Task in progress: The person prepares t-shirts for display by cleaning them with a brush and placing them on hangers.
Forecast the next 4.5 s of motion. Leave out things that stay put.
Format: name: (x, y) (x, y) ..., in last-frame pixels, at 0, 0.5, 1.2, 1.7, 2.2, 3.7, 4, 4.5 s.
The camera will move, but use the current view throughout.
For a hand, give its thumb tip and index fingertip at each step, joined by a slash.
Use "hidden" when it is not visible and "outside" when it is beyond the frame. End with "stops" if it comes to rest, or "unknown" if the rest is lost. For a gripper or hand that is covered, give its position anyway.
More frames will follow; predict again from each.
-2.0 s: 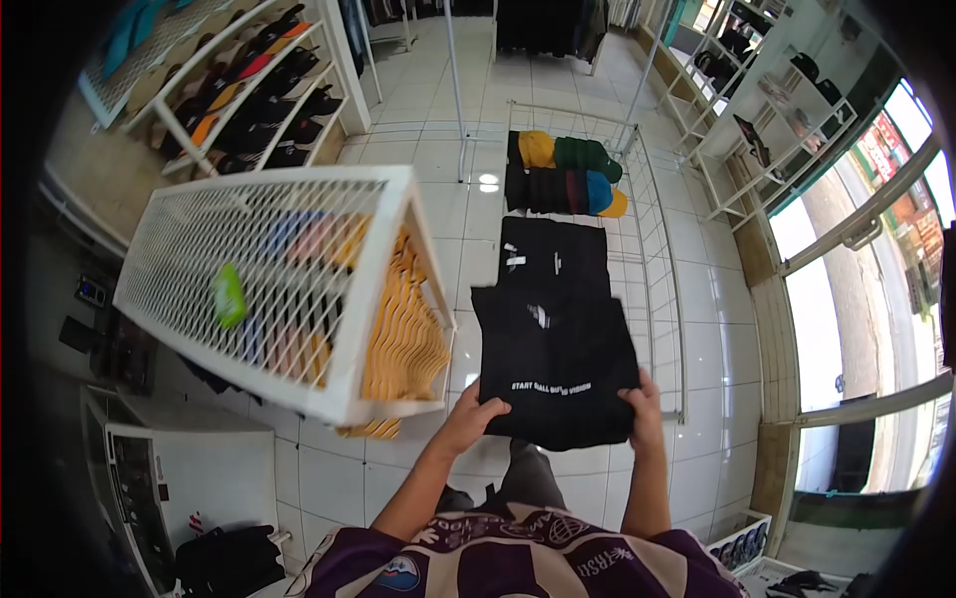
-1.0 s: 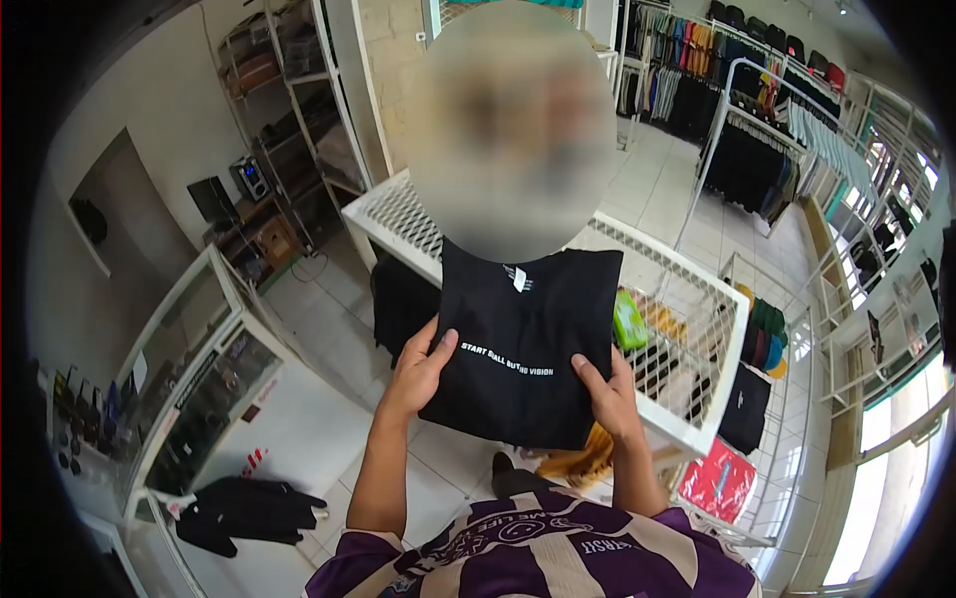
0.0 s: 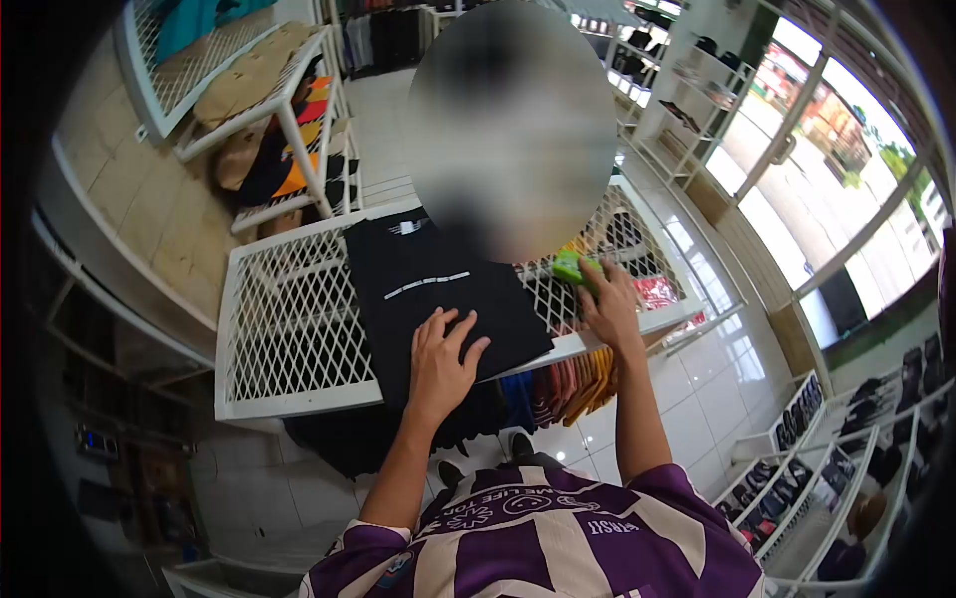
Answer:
black t-shirt with white slogan: (436, 303) (451, 300) (450, 307) (462, 307) (451, 244) (445, 202) (456, 282) (463, 287)
green lint brush: (577, 269) (626, 261) stops
left hand: (484, 343)/(470, 316) (528, 362)/(532, 348) (382, 325)/(373, 325) (400, 261)/(401, 264) (368, 187)/(360, 191) (352, 173)/(338, 180) (393, 295)/(360, 279) (410, 340)/(369, 298)
right hand: (578, 291)/(584, 260) (617, 270)/(637, 248) (527, 274)/(534, 274) (501, 241)/(503, 243) (502, 167)/(496, 179) (532, 148)/(536, 163) (515, 263)/(537, 239) (532, 297)/(554, 256)

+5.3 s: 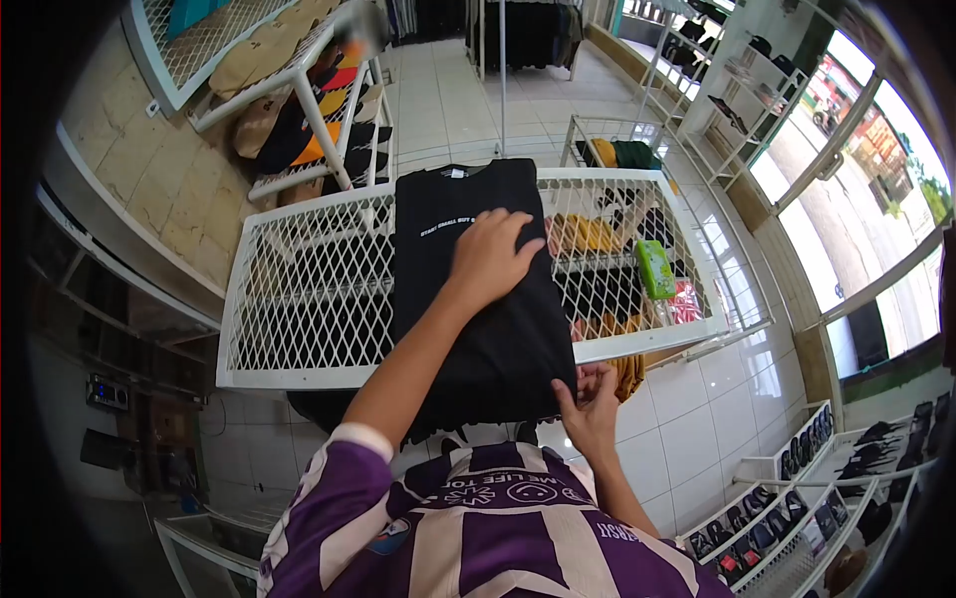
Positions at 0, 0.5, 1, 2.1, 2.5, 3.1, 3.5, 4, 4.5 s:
black t-shirt with white slogan: (485, 299) (504, 293) (496, 292) (460, 278) (455, 277) (447, 271) (459, 274) (458, 278) (460, 289)
left hand: (537, 243)/(527, 218) (540, 208)/(530, 206) (541, 219)/(528, 215) (430, 197)/(441, 199) (409, 213)/(395, 211) (372, 200)/(366, 197) (366, 189)/(354, 189) (379, 356)/(363, 357) (337, 348)/(340, 355)
right hand: (558, 383)/(585, 370) (531, 396)/(552, 377) (534, 391)/(553, 357) (475, 156)/(483, 148) (478, 158)/(482, 166) (518, 131)/(517, 141) (551, 123)/(563, 115) (527, 277)/(548, 288) (577, 240)/(572, 234)

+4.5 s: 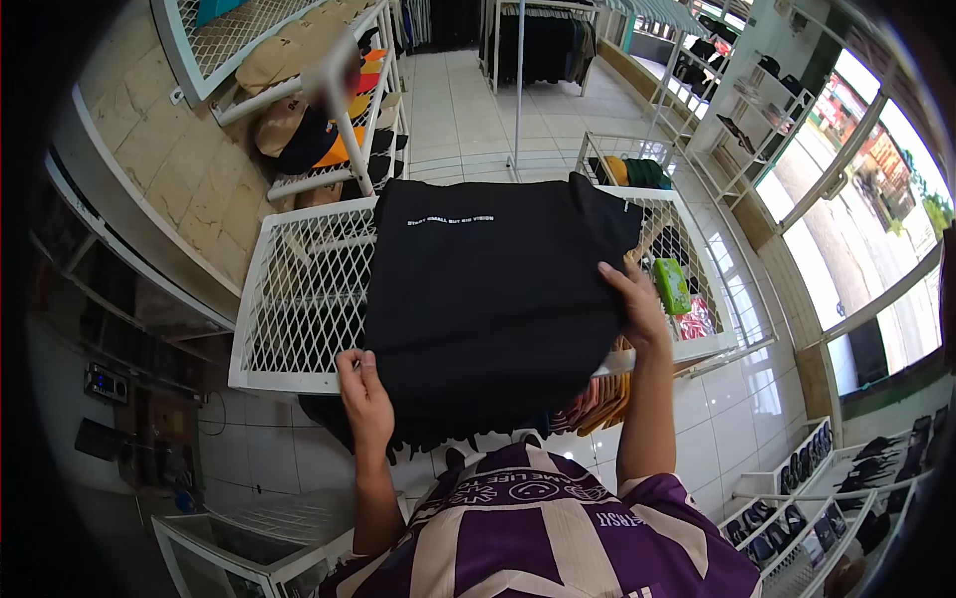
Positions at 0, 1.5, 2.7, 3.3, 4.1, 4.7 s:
black t-shirt with white slogan: (493, 299) (501, 304) (524, 285) (491, 285) (467, 306) (475, 316)
left hand: (365, 353)/(366, 361) (411, 396)/(394, 396) (472, 221)/(470, 214) (345, 138)/(339, 145) (374, 382)/(359, 383) (323, 387)/(326, 392)
right hand: (606, 256)/(599, 250) (593, 243)/(604, 244) (521, 188)/(530, 195) (520, 179)/(529, 200) (623, 334)/(635, 327) (623, 354)/(631, 354)

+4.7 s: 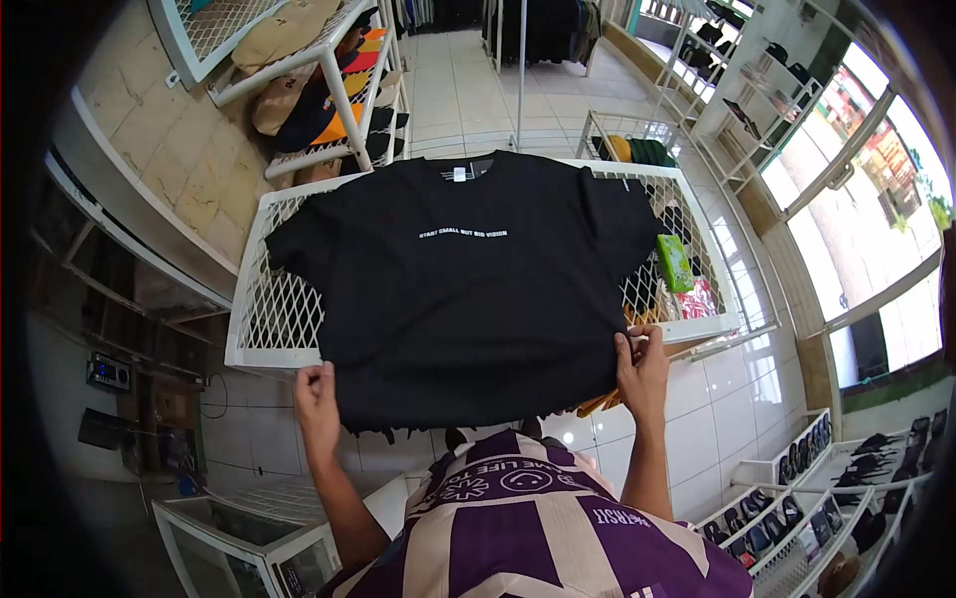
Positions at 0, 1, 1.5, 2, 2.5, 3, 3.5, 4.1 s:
black t-shirt with white slogan: (471, 289) (458, 289) (464, 285) (475, 247) (475, 256) (473, 267) (458, 287) (501, 324)
left hand: (317, 363)/(321, 368) (334, 316)/(344, 313) (339, 219)/(343, 215) (365, 179)/(359, 185) (363, 195)/(358, 198) (366, 234)/(363, 236) (338, 369)/(326, 334) (331, 375)/(328, 369)
right hand: (622, 330)/(631, 331) (606, 285)/(626, 260) (625, 191)/(639, 176) (598, 169)/(639, 163) (594, 180)/(618, 159) (594, 194)/(626, 171) (640, 314)/(666, 276) (644, 360)/(674, 317)

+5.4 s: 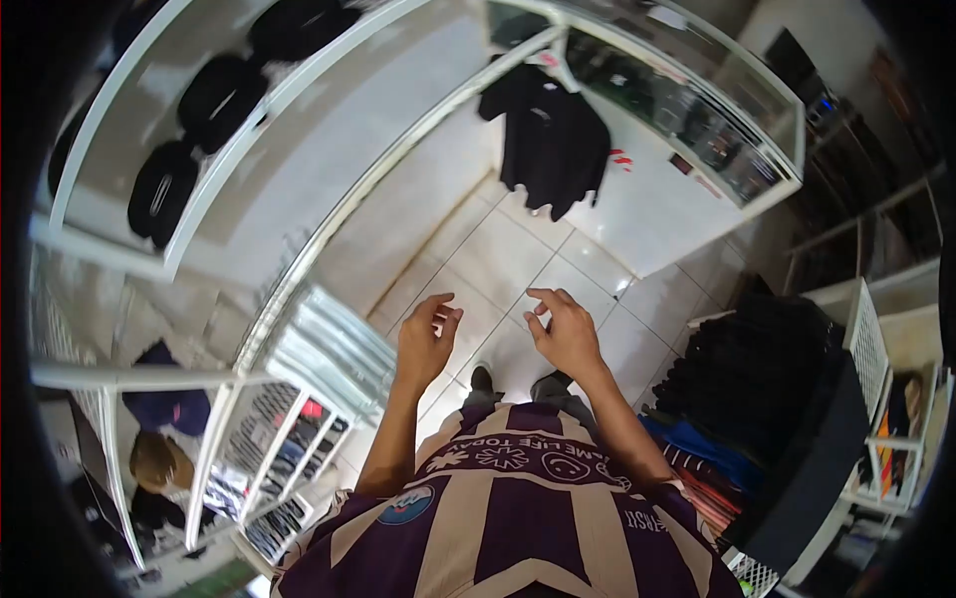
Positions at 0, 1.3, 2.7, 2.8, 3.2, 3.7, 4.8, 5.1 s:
black t-shirt with white slogan: (807, 471) (807, 471) (892, 426) (894, 424) (876, 436) (871, 445) (859, 458) (861, 455)
white hanger with red logo: hidden (550, 289) (787, 413) (794, 400) (810, 438) (798, 478) hidden hidden
left hand: (458, 313)/(450, 298) (509, 292)/(512, 261) (849, 383)/(857, 387) (851, 384)/(859, 389) (848, 373)/(854, 381) (837, 378)/(840, 382) (845, 412)/(851, 413) (833, 421)/(837, 410)
right hand: (529, 317)/(531, 294) (599, 354)/(611, 338) (766, 438)/(789, 440) (774, 426)/(798, 426) (791, 472)/(800, 486) (792, 480)/(805, 487) (748, 520)/(751, 529) (806, 487)/(800, 494)

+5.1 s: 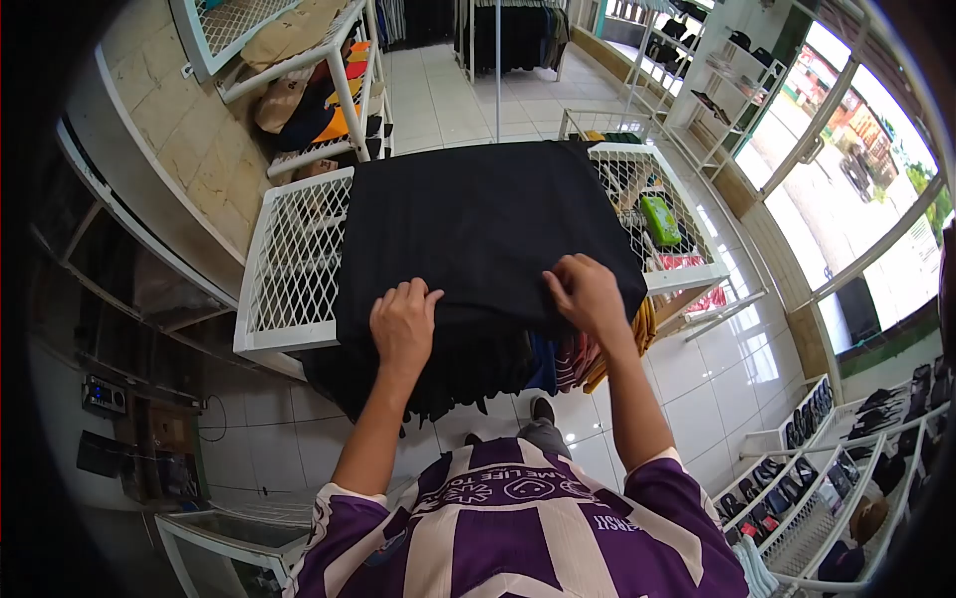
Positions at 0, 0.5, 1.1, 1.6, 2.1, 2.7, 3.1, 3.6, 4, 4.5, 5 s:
black t-shirt with white slogan: (485, 239) (476, 237) (475, 232) (470, 228) (472, 245) (472, 234) (472, 235) (472, 232) (474, 232) (468, 232) (450, 263)
left hand: (438, 293)/(422, 298) (427, 290)/(399, 265) (414, 258)/(397, 234) (387, 334)/(382, 310) (375, 389)/(372, 393) (415, 298)/(401, 274) (445, 300)/(422, 280) (425, 262)/(396, 239) (421, 254)/(397, 225) (388, 334)/(387, 314) (385, 347)/(380, 346)
right hand: (550, 275)/(561, 275) (541, 266)/(559, 244) (543, 233)/(559, 210) (585, 308)/(588, 279) (604, 350)/(606, 350) (577, 275)/(586, 267) (560, 256)/(567, 250) (548, 232)/(558, 226) (543, 231)/(561, 201) (576, 309)/(570, 287) (567, 306)/(574, 310)

